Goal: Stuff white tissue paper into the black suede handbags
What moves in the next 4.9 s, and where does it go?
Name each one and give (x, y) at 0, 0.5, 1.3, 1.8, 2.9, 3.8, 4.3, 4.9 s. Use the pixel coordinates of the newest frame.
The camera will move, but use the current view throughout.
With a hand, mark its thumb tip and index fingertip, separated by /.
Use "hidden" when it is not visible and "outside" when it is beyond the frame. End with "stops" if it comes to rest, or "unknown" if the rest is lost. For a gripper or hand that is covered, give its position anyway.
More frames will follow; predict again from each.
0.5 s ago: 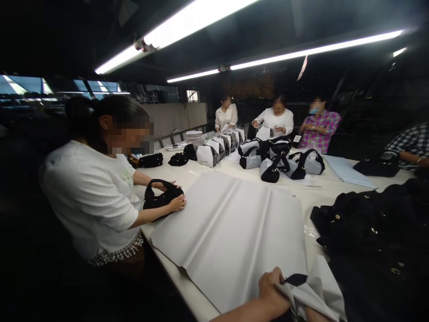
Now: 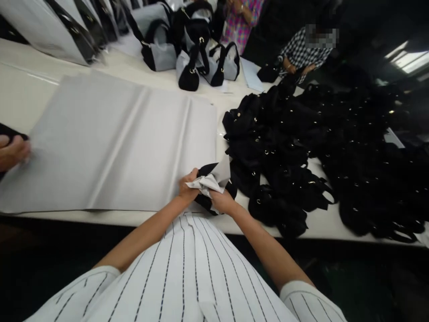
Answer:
black suede handbag: (213, 188) (213, 186) (207, 189) (205, 193) (207, 194) (208, 193) (207, 193) (213, 194)
crumpled white tissue paper: (211, 181) (215, 182) (212, 187) (214, 208) (209, 197) (202, 203) (204, 200) (207, 195)
left hand: (201, 176)/(199, 175) (202, 183)/(203, 183) (200, 187)/(201, 190) (197, 192)/(199, 195) (199, 196)/(195, 195) (202, 203)/(201, 200) (198, 199)/(196, 200) (196, 188)/(203, 174)
right hand: (213, 196)/(204, 186) (205, 193)/(205, 195) (214, 201)/(208, 197) (205, 202)/(204, 205) (217, 198)/(215, 191) (207, 200)/(205, 201) (203, 199)/(202, 202) (215, 198)/(212, 190)

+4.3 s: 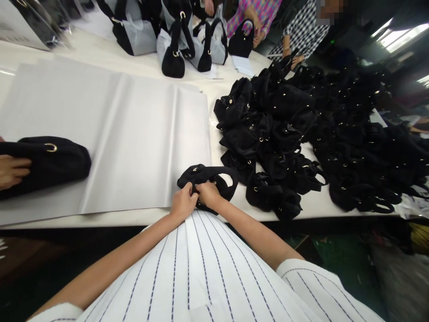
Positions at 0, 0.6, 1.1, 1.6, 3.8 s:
black suede handbag: (203, 186) (209, 187) (203, 190) (194, 191) (191, 182)
crumpled white tissue paper: (201, 193) (203, 189) hidden hidden (189, 186)
left hand: (194, 193)/(192, 195) (191, 182)/(197, 167) (185, 203)/(186, 187) (182, 204)/(184, 185) (182, 184)/(179, 185)
right hand: (199, 193)/(198, 195) (211, 191)/(208, 182) unknown

